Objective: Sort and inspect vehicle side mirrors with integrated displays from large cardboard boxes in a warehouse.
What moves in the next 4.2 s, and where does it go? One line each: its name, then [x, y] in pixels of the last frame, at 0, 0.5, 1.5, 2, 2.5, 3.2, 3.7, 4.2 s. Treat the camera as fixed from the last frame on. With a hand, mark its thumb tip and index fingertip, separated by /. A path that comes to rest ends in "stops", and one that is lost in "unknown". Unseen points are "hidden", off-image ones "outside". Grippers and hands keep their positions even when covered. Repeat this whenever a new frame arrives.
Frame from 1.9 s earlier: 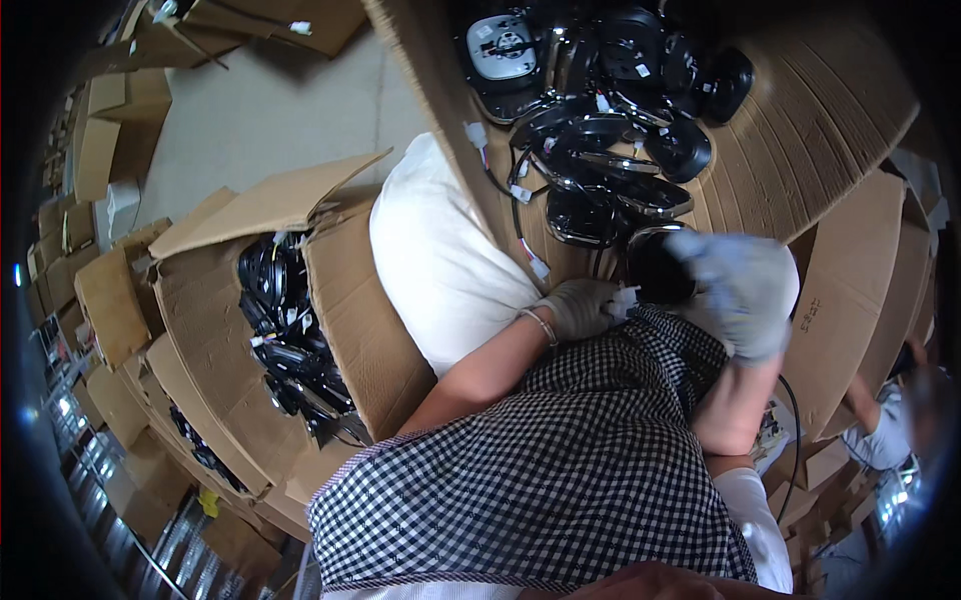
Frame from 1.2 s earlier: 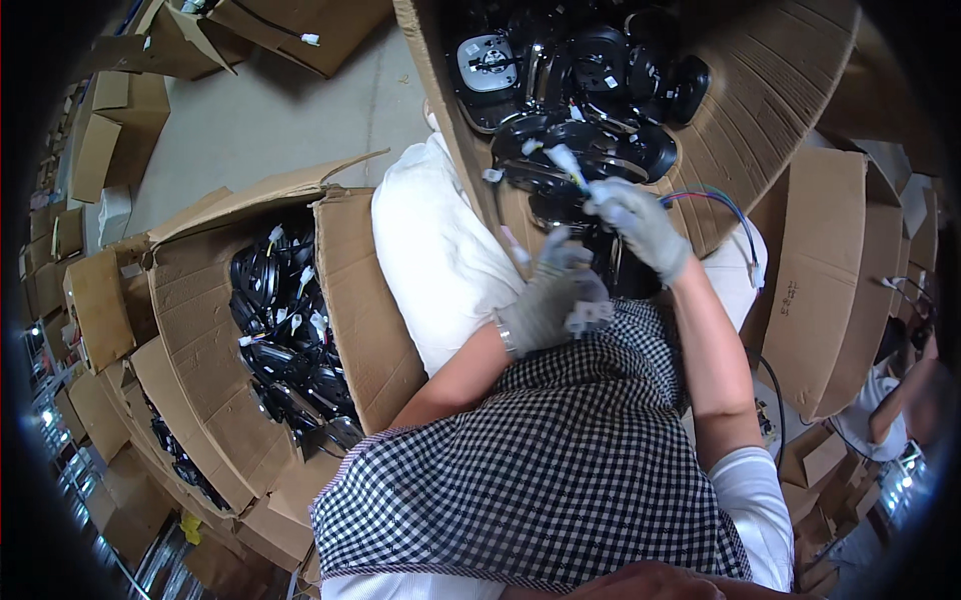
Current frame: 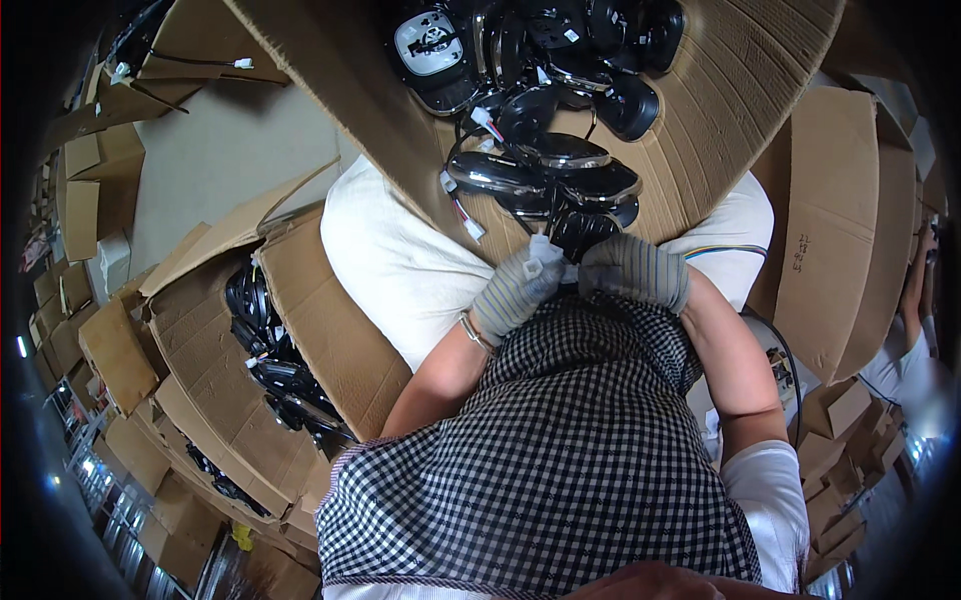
multicoloured test cable with white connector: [718, 249] [722, 243] [710, 257] [718, 275] [727, 292] [707, 272] [714, 293] [719, 281]
bunch of black display mirrors with cables: [568, 187] [568, 180] [564, 181] [564, 177] [565, 175] [547, 162] [524, 162] [567, 163]
left hand: [557, 265]/[561, 263] [580, 273]/[580, 260] [541, 243]/[554, 233] [557, 265]/[561, 236] [560, 271]/[563, 247] [546, 249]/[554, 230] [608, 240]/[614, 224] [673, 288]/[693, 261]
right hand: [592, 281]/[589, 291] [599, 261]/[600, 264] [593, 259]/[588, 259] [592, 256]/[586, 277] [618, 245]/[612, 239] [564, 181]/[572, 166] [546, 206]/[556, 200] [584, 291]/[568, 270]

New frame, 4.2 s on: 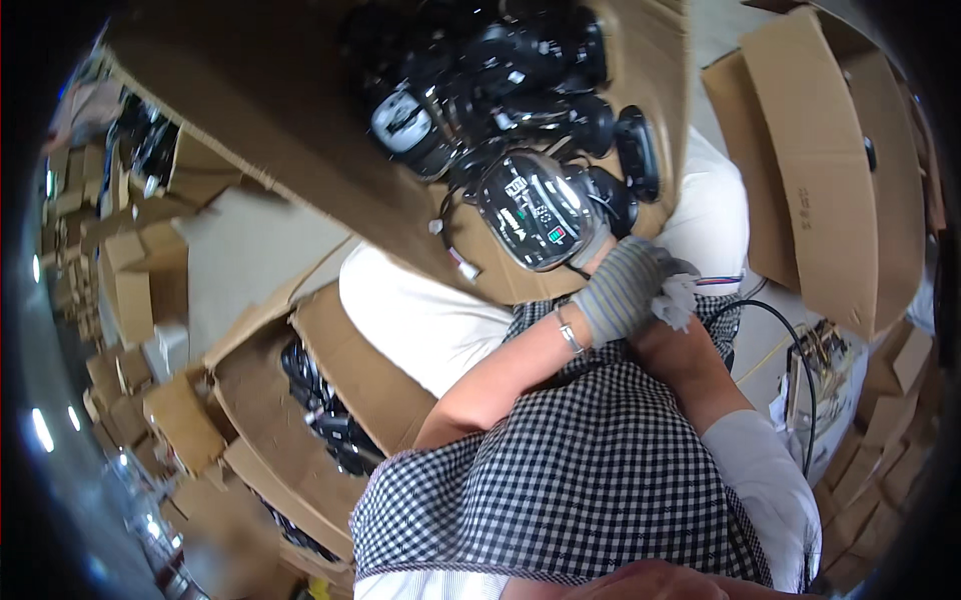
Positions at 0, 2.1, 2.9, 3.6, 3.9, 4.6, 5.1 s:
multicoloured test cable with white connector: [718, 280] [587, 276] [675, 256] [688, 261] [694, 269] [701, 280] [696, 277]
bunch of black display mirrors with cables: [553, 202] [328, 429] [308, 421] stops
bunch of black display mirrors with cables: hidden hidden [480, 210] [498, 228] [503, 231] [533, 230] [535, 231]
left hand: [671, 302]/[686, 268] [285, 480]/[279, 491] [510, 264]/[502, 257] [553, 319]/[561, 316] [557, 321]/[567, 322] [556, 317]/[565, 319] [556, 296]/[559, 280]
right hand: [597, 322]/[580, 305] [443, 321]/[415, 297] [586, 283]/[570, 291] [588, 325]/[582, 319] [586, 327]/[584, 327] [581, 321]/[583, 323] [579, 126]/[599, 117]

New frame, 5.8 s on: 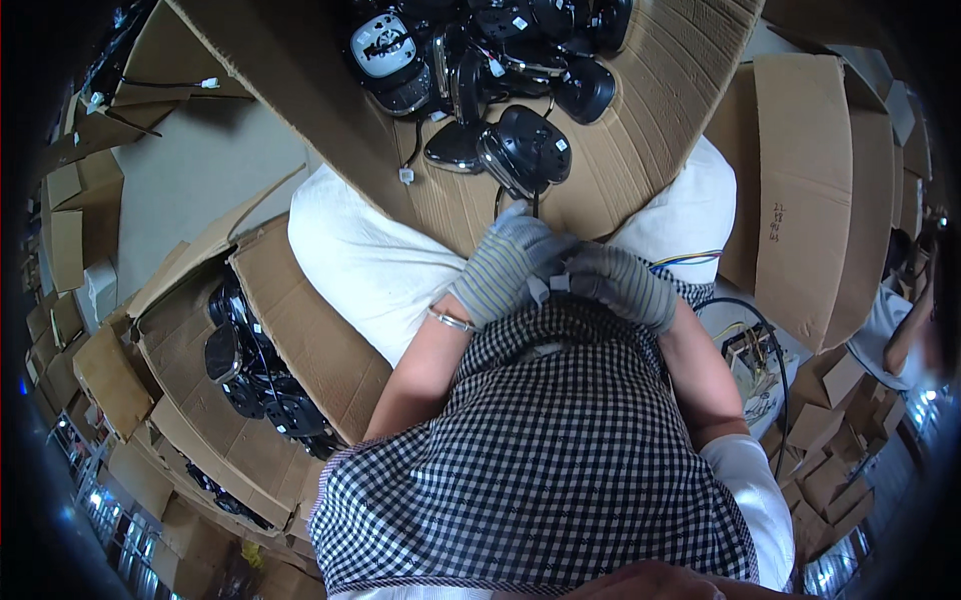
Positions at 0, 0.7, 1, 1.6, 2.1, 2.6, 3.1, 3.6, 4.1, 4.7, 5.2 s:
multicoloured test cable with white connector: [683, 258] [690, 250] [696, 253] [688, 249] [684, 243] [684, 254] [642, 188] [684, 207] [661, 229] [690, 247] [686, 261]
bunch of black display mirrors with cables: [522, 153] [529, 164] [528, 164] [519, 159] [504, 162] [519, 151] [515, 206] [521, 204] [521, 164] [519, 168] [526, 161]
left hand: [556, 271]/[566, 241] [541, 259]/[542, 253] [545, 267]/[541, 259] [564, 286]/[570, 271] [566, 285]/[576, 275] [563, 280]/[569, 272] [530, 310]/[541, 277] [523, 290]/[543, 283] [538, 209]/[540, 166] [536, 239]/[538, 212] [532, 260]/[530, 242]
right hand: [573, 287]/[567, 278] [584, 264]/[580, 257] [581, 262]/[570, 257] [547, 161]/[569, 109] [518, 198]/[539, 125] [537, 184]/[535, 153] [617, 184]/[619, 188] [531, 171]/[542, 172] [538, 246]/[537, 238] [573, 239]/[557, 255] [544, 265]/[538, 272]

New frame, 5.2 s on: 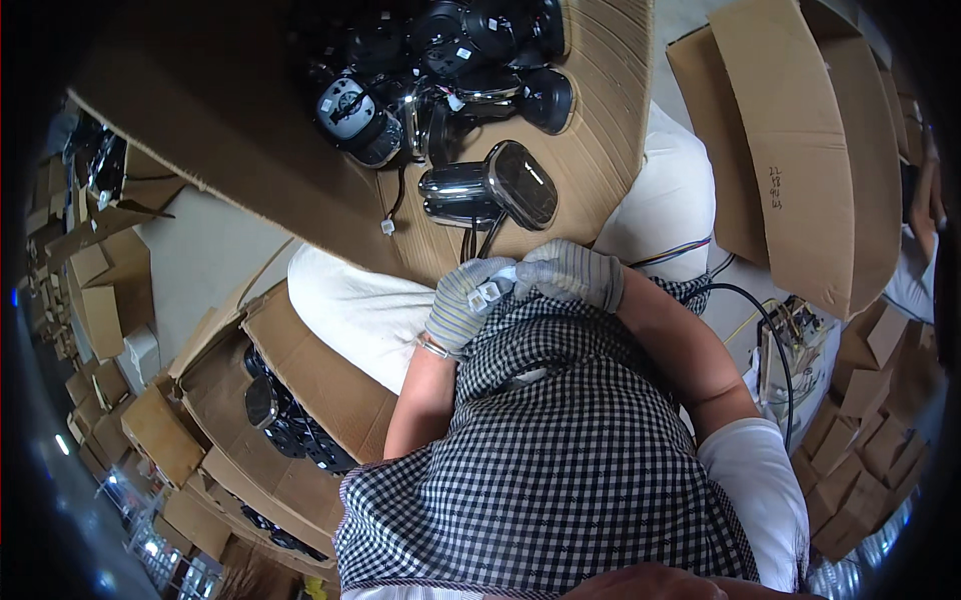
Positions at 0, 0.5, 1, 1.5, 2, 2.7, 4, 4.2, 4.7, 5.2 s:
multicoloured test cable with white connector: [670, 253] [695, 237] [650, 156] [599, 101] [610, 147] [608, 165] [599, 179] [588, 161] [561, 121] [576, 155]
bunch of black display mirrors with cables: [488, 189] [488, 193] [474, 194] [452, 177] [448, 189] [446, 187] [449, 183] [481, 217] [477, 227] [449, 202]
left hand: [510, 282]/[508, 265] [520, 278]/[531, 260] [556, 296]/[569, 279] [491, 248]/[488, 218] [508, 252]/[518, 224] [540, 276]/[543, 246] [554, 278]/[554, 256] [582, 324]/[592, 304] [566, 307]/[587, 293] [519, 271]/[536, 244]
right hand: [523, 285]/[523, 293] [519, 127]/[515, 134] [445, 109]/[448, 117] [497, 218]/[495, 211] [585, 223]/[565, 231] [563, 268]/[575, 288] [599, 263]/[601, 265] [514, 159]/[510, 164] [426, 201]/[439, 205] [551, 275]/[541, 268]

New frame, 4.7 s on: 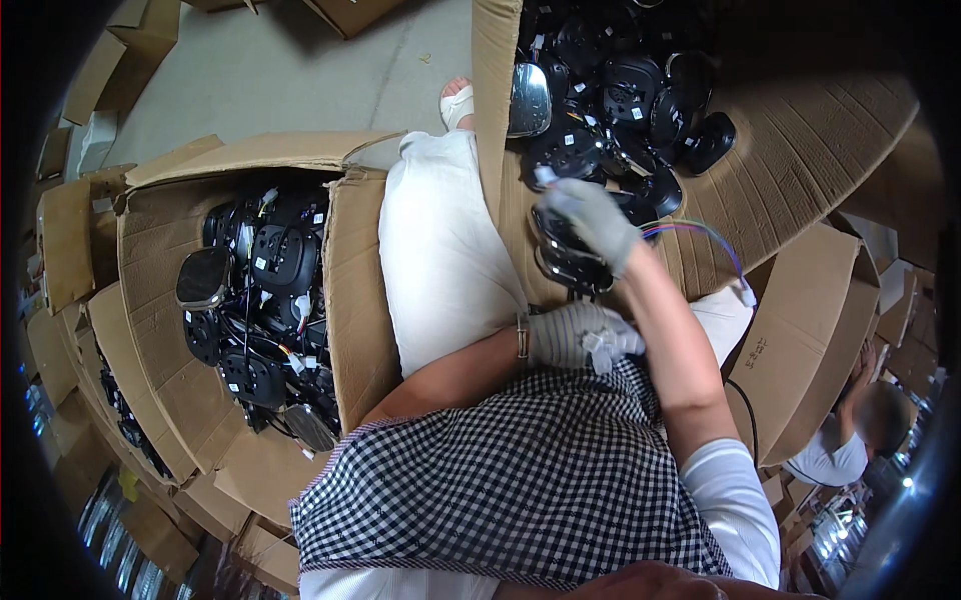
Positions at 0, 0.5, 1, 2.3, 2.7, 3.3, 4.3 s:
multicoloured test cable with white connector: [694, 228] [702, 261] [701, 253] [701, 252] [698, 266] [694, 277] [692, 283]
bunch of black display mirrors with cables: [574, 252] [583, 221] [578, 217] [564, 200] [563, 213] [559, 209] [599, 217]
left hand: [614, 356]/[629, 352] [599, 310]/[623, 297] [593, 286]/[598, 281] [606, 348]/[593, 335] [584, 296]/[585, 303] [592, 321]/[601, 315] [543, 228]/[565, 218]
right hand: [548, 203]/[549, 212] [638, 329]/[621, 318] [625, 316]/[621, 308] [603, 175]/[586, 143] [635, 335]/[624, 329] [562, 130]/[555, 130] [620, 256]/[613, 254]

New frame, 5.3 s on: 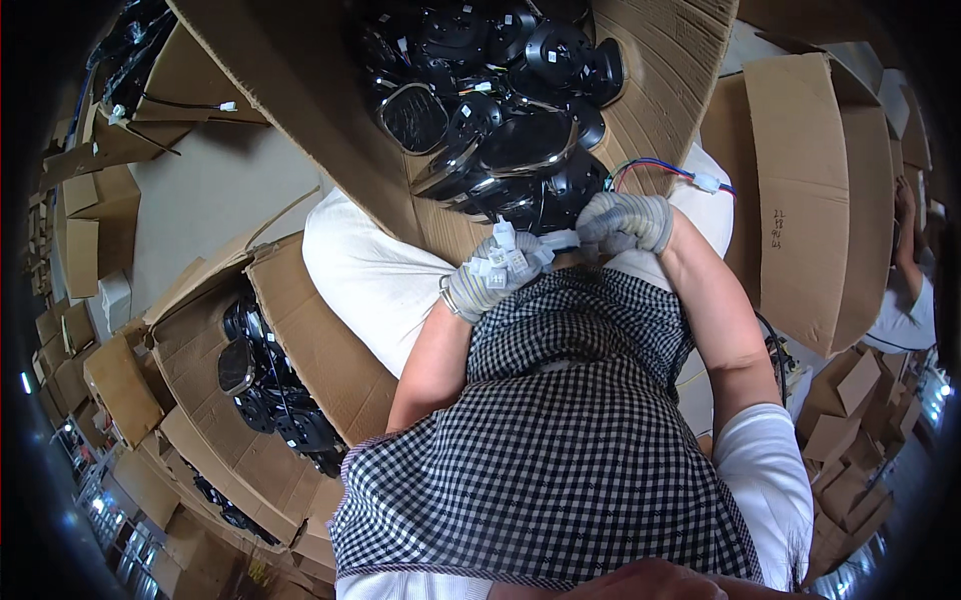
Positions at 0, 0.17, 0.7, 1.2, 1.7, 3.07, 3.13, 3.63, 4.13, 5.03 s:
multicoloured test cable with white connector: [649, 163] [646, 167] [644, 161] [651, 177] [649, 163] [712, 261] [715, 261] [715, 227] [682, 145] [645, 156]
bunch of black display mirrors with cables: [518, 168] [513, 170] [507, 165] [515, 170] [512, 166] [511, 285] [445, 305] [255, 428] [261, 345] hidden
left hand: [540, 257]/[540, 251] [536, 258]/[542, 251] [534, 248]/[543, 218] [541, 252]/[548, 228] [547, 254]/[553, 231] [176, 273]/[164, 219] [91, 459]/[60, 365] [234, 413]/[222, 389] [449, 147]/[434, 110] [420, 127]/[413, 124]
right hand: [584, 238]/[591, 257] [588, 250]/[591, 268] [600, 238]/[593, 241] [578, 254]/[569, 264] [579, 230]/[566, 218] [780, 296]/[751, 253] [789, 294]/[766, 254] [794, 216]/[778, 182] [569, 122]/[557, 126] [533, 153]/[526, 159]

